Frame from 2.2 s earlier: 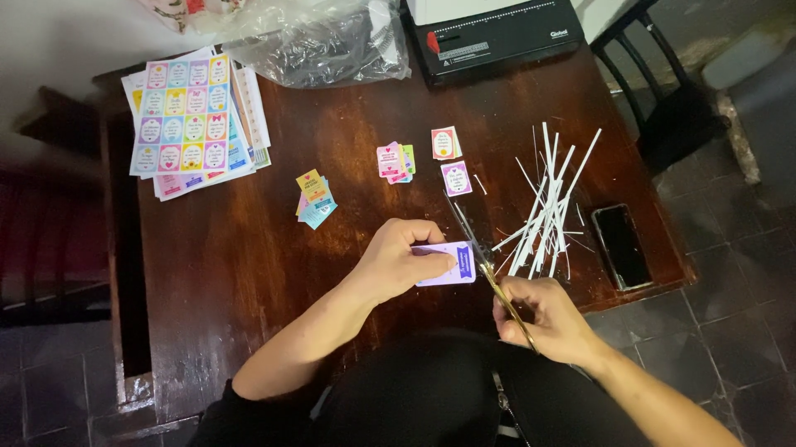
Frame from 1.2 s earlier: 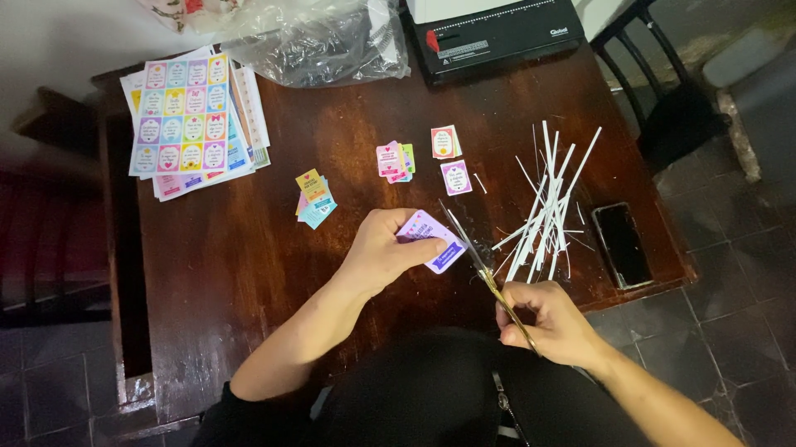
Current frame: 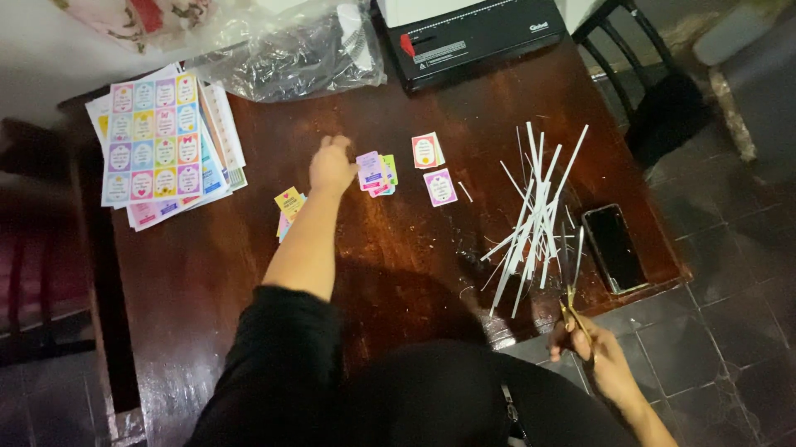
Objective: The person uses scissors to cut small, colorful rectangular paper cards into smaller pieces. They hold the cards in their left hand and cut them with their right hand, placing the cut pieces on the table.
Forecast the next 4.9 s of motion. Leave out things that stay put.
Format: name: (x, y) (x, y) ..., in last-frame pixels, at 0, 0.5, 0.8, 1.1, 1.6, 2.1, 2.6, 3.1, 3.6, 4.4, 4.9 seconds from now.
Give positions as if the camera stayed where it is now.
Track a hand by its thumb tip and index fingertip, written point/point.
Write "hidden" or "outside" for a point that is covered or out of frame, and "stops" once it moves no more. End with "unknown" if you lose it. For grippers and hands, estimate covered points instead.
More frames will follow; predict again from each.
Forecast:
gold-handled scissors: (570, 298) (542, 288) (544, 291) (527, 284) (484, 274) (489, 289) (489, 292) (489, 293) (492, 293) (486, 295) (484, 298)
yellow card with pink heart: (290, 202) (290, 202) (286, 202) (332, 196) (427, 300) (451, 315) (448, 316) (447, 315) (444, 305) (431, 294) (431, 295)
left hand: (357, 169)/(346, 147) (299, 214)/(270, 202) (305, 211)/(276, 190) (339, 191)/(337, 183) (438, 272)/(454, 244) (455, 290)/(468, 269) (453, 291)/(466, 270) (454, 291)/(467, 269) (445, 282)/(446, 275) (437, 266)/(438, 261) (435, 266)/(432, 267)
right hand: (578, 335)/(558, 344) (554, 327)/(539, 334) (555, 333)/(542, 334) (532, 334)/(522, 323) (502, 343)/(494, 328) (509, 364)/(497, 344) (511, 365)/(505, 346) (513, 368)/(506, 348) (512, 366)/(507, 348) (505, 370)/(507, 353) (501, 372)/(507, 354)

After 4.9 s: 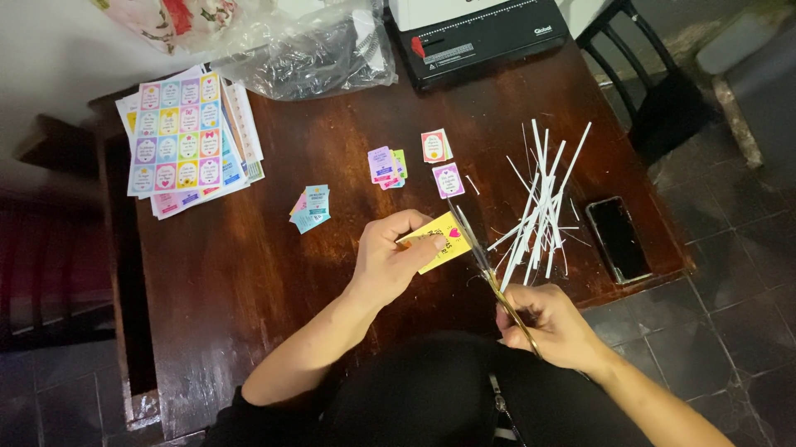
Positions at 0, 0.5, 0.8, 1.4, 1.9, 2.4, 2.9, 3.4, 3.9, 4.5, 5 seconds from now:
gold-handled scissors: (489, 274) (487, 278) (485, 277) (485, 272) (511, 259) (553, 225) (548, 220) (502, 260) (554, 252) (570, 257) (524, 260)
yellow card with pink heart: (437, 242) (434, 244) (433, 243) (434, 241) (435, 242) (463, 266) (469, 243) (446, 222) (514, 235) (518, 211) (481, 226)
left hand: (441, 240)/(439, 242) (440, 242)/(437, 242) (439, 242)/(435, 243) (438, 240)/(436, 240) (442, 241)/(440, 236) (471, 269)/(463, 264) (479, 251)/(481, 243) (459, 221)/(470, 204) (524, 241)/(549, 212) (531, 213)/(549, 187) (493, 225)/(502, 206)
right hand: (504, 341)/(511, 330) (503, 343)/(512, 333) (496, 340)/(512, 332) (494, 333)/(509, 331) (506, 312)/(518, 322) (504, 278)/(514, 266) (502, 267)/(513, 263) (515, 321)/(494, 306) (543, 296)/(530, 292) (556, 292)/(544, 294) (529, 328)/(512, 306)

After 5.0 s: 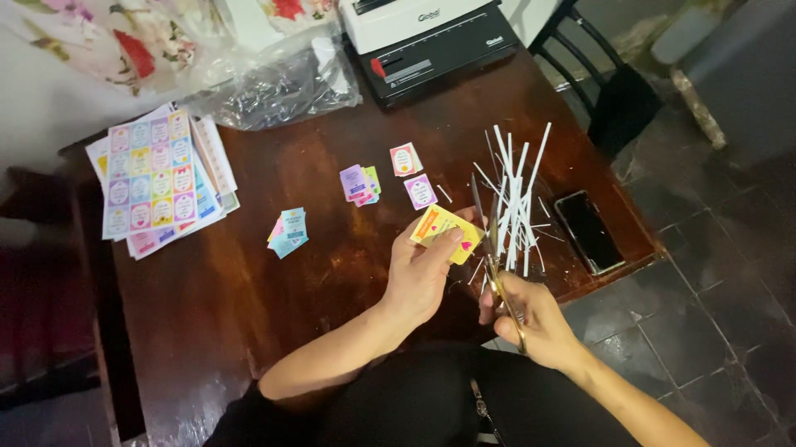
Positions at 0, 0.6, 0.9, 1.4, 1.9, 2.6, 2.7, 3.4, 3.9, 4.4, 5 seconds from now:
gold-handled scissors: (491, 263) (488, 264) (490, 265) (491, 266) (494, 274) (537, 235) (531, 233) (480, 268) (481, 270) stops
yellow card with pink heart: (446, 235) (446, 239) (448, 240) (452, 242) (448, 242) (466, 266) (467, 266) (443, 260) stops
left hand: (457, 233)/(464, 213) (454, 236)/(465, 221) (457, 237)/(468, 221) (460, 240)/(470, 223) (457, 244)/(465, 232) (477, 272)/(485, 257) (479, 274)/(483, 259) (454, 251)/(457, 238) (459, 251)/(464, 241) stops
right hand: (500, 328)/(487, 309) (495, 330)/(486, 311) (494, 330)/(485, 311) (504, 332)/(489, 316) (509, 344)/(507, 328) (494, 295)/(507, 284) (485, 287)/(500, 282) (482, 330)/(489, 316) (485, 333)/(491, 316) (482, 332)/(492, 316) (494, 339)/(499, 326)

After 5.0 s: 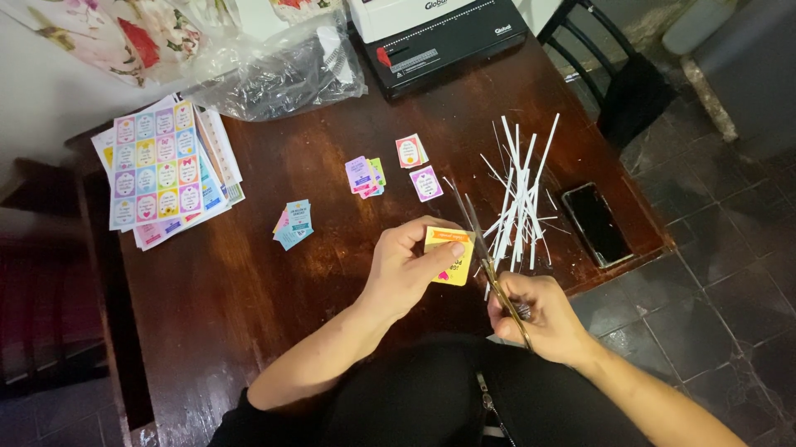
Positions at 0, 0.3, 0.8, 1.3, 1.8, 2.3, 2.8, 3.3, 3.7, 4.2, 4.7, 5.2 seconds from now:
gold-handled scissors: (488, 267) (488, 267) (488, 268) (487, 270) (494, 266) (486, 278) (484, 279) (482, 279) (486, 281) (489, 283) (495, 282) (500, 281)
yellow card with pink heart: (448, 255) (449, 255) (447, 251) (437, 240) (440, 247) (445, 273) (444, 274) (445, 273) (442, 273) (434, 257) (440, 239) (443, 237)
left hand: (461, 246)/(465, 236) (463, 246)/(466, 236) (459, 245)/(462, 238) (451, 239)/(454, 231) (455, 252)/(452, 248) (460, 283)/(457, 274) (459, 285)/(455, 276) (460, 283)/(458, 275) (455, 283)/(451, 273) (447, 268)/(443, 258) (445, 250)/(444, 239) (448, 246)/(446, 241)
right hand: (499, 331)/(504, 318) (500, 330)/(504, 319) (499, 333)/(504, 320) (498, 338)/(504, 320) (505, 333)/(514, 321) (506, 341)/(512, 325) (507, 344)/(512, 323) (504, 348)/(508, 329) (511, 348)/(515, 328) (515, 351)/(520, 334) (515, 350)/(521, 333) (509, 347)/(519, 329)

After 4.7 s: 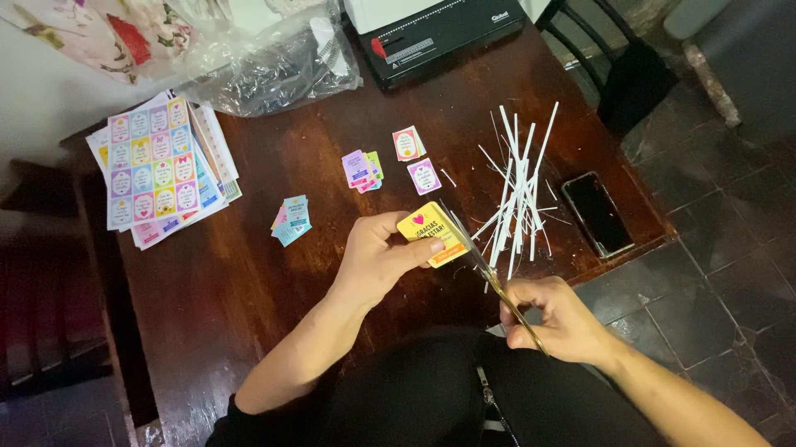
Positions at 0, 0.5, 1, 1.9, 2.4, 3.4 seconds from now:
gold-handled scissors: (490, 277) (495, 275) (550, 277) (533, 248) (541, 258) (523, 267)
yellow card with pink heart: (433, 235) (436, 232) (353, 170) stops
light blue card with star: (296, 212) (296, 212) (296, 212) (279, 214) (288, 196) (516, 313)
left hand: (438, 246)/(438, 235) (442, 242)/(440, 236) (356, 176)/(349, 170) (305, 218)/(268, 217) (306, 200)/(302, 197) (476, 256)/(481, 250)
right hand: (510, 344)/(518, 327) (505, 342)/(516, 324) (553, 315)/(543, 321) (530, 288)/(527, 296) (523, 296)/(529, 293) (543, 329)/(527, 305)

